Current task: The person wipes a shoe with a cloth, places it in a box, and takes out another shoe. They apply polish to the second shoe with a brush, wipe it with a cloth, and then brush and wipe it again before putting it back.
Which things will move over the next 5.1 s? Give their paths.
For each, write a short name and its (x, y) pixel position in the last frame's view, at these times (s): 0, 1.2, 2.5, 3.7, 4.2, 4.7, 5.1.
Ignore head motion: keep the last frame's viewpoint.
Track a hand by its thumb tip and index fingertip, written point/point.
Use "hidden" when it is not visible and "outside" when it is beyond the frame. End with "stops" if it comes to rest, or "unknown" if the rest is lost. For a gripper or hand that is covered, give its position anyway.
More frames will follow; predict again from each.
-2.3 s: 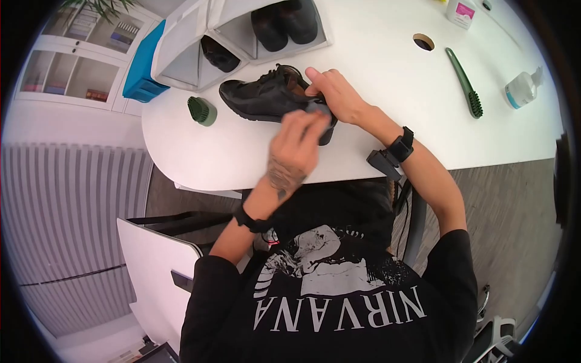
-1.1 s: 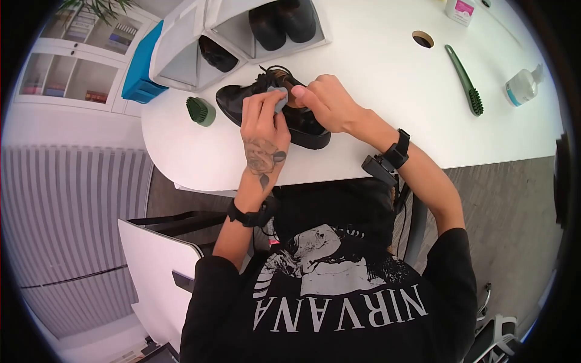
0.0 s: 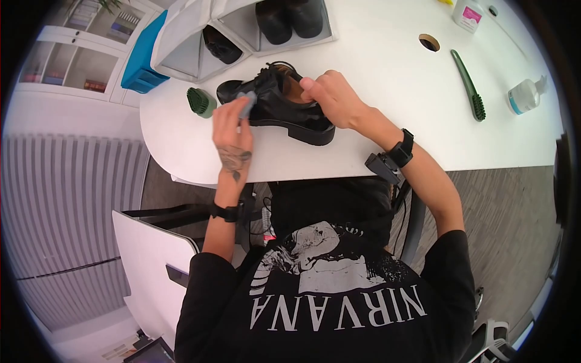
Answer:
small blue-grey cloth: (247, 103) (283, 98) (291, 115) (257, 122) (252, 125) (258, 120) (282, 123)
left hand: (246, 120)/(252, 100) (280, 114)/(288, 94) (273, 126)/(281, 111) (250, 135)/(256, 118) (242, 140)/(251, 123) (256, 129)/(258, 113) (280, 133)/(287, 116)
right hand: (299, 82)/(305, 99) (299, 90)/(299, 96) (300, 81)/(305, 95) (293, 86)/(298, 97) (286, 93)/(313, 107) (294, 81)/(306, 88) (296, 79)/(299, 82)

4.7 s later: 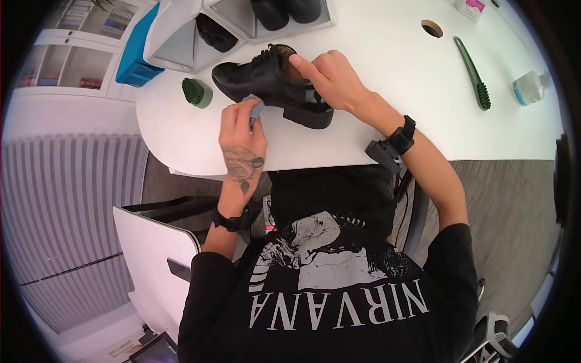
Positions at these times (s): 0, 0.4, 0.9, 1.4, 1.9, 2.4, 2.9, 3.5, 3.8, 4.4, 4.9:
black leather lace-up shoe: (271, 84) (272, 84) (271, 84) (273, 84) (267, 85) (269, 104) (251, 100) (255, 75) (255, 67) (246, 66) (260, 75)
small blue-grey cloth: (255, 107) (280, 109) (344, 138) (339, 144) (297, 135) hidden hidden (197, 83) (205, 69) (272, 70) (249, 62)
left hand: (253, 117)/(254, 101) (278, 120)/(285, 102) (320, 153)/(339, 139) (317, 157)/(336, 139) (284, 115)/(285, 103) (202, 115)/(226, 119) (198, 77)/(209, 92) (198, 83)/(193, 79) (204, 71)/(200, 62) (260, 82)/(267, 65) (246, 82)/(256, 65)
right hand: (292, 65)/(305, 73) (293, 63)/(297, 67) (299, 65)/(290, 57) (300, 66)/(291, 57) (308, 38)/(302, 83) (304, 40)/(302, 42) (300, 115)/(296, 79) (300, 105)/(297, 71) (301, 91)/(288, 62) (304, 96)/(285, 69) (302, 96)/(285, 72)

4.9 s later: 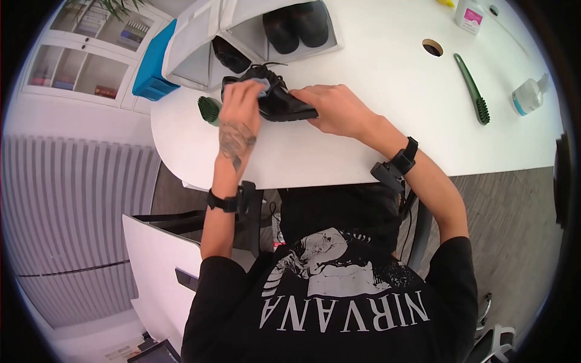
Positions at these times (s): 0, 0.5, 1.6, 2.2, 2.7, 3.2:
black leather lace-up shoe: (272, 98) (263, 95) (260, 95) (266, 92) (262, 102) (261, 111)
small blue-grey cloth: (262, 86) (291, 104) (295, 110) (252, 100) (214, 132) (232, 145)
left hand: (260, 104)/(269, 89) (280, 118)/(292, 103) (284, 125)/(296, 112) (248, 116)/(257, 105) (212, 137)/(219, 112) (237, 149)/(227, 137)
right hand: (310, 118)/(295, 96) (316, 115)/(297, 94) (312, 116)/(296, 94) (311, 113)/(297, 91) (331, 93)/(300, 77) (348, 81)/(314, 57)

